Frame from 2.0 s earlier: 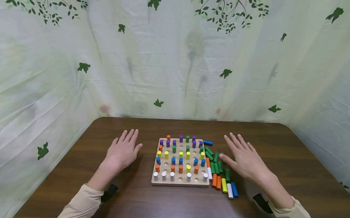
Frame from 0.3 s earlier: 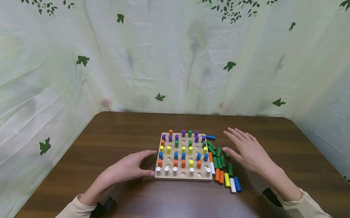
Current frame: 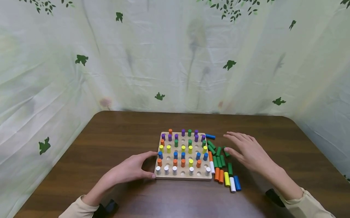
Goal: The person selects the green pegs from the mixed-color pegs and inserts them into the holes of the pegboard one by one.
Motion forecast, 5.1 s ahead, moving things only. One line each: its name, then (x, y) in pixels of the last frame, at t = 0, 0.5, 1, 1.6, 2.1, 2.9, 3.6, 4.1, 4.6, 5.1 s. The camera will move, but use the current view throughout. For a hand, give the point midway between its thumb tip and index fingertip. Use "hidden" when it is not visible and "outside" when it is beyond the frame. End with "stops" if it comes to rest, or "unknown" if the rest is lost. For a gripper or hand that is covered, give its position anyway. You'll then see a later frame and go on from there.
green peg: (226, 153) (226, 153) (226, 153) (225, 151) (226, 148) (215, 138) (207, 134) (202, 137) (198, 141) (197, 142)
right hand: (219, 143) (219, 145) (221, 145) (217, 147) (219, 144) (210, 137) (203, 134) (197, 136) (193, 141) (192, 142)

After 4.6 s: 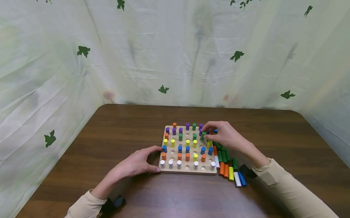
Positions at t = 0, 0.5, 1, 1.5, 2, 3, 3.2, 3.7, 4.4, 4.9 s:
green peg: (217, 139) (217, 139) (217, 139) (217, 139) (217, 139) (216, 138) (216, 137) (217, 132) (216, 129) (210, 133)
right hand: (198, 135) (197, 137) (197, 137) (203, 134) (212, 136) (210, 137) (210, 136) (211, 131) (210, 129) (205, 133)

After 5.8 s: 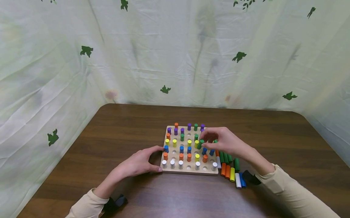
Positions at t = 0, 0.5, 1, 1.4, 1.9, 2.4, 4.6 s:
green peg: (200, 144) (199, 147) (197, 149) stops
right hand: (196, 144) (194, 148) (193, 149) (192, 151) (195, 147) (206, 146) (229, 158)

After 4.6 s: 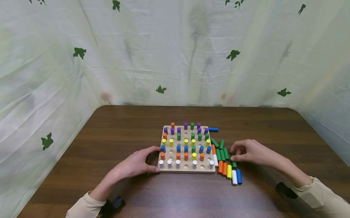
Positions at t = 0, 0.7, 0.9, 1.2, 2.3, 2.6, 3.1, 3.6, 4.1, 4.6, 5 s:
green peg: (234, 162) (235, 157) (229, 153) (224, 152) (212, 156) stops
right hand: (226, 156) (225, 153) (221, 151) (218, 151) (208, 155) (207, 156) (206, 157) (215, 153) (220, 153) stops

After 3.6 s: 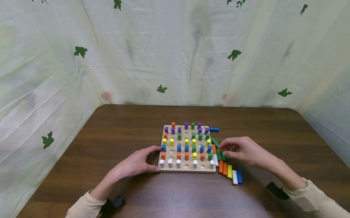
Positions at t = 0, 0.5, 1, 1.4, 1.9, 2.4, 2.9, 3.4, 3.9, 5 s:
green peg: (227, 155) (227, 155) (227, 154) (227, 153) (228, 152) (228, 150) (222, 151) (215, 153) (209, 157) (204, 164)
right hand: (216, 153) (221, 153) (220, 151) (220, 152) (221, 151) (221, 150) (216, 151) (208, 152) (203, 157) (199, 163)

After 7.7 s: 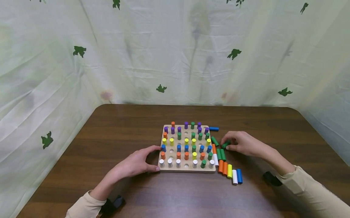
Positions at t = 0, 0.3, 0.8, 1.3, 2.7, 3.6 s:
green peg: (225, 145) (222, 143) (216, 140) (210, 135) (201, 142) (201, 142)
right hand: (219, 146) (216, 143) (212, 141) (206, 136) (196, 141) (197, 140)

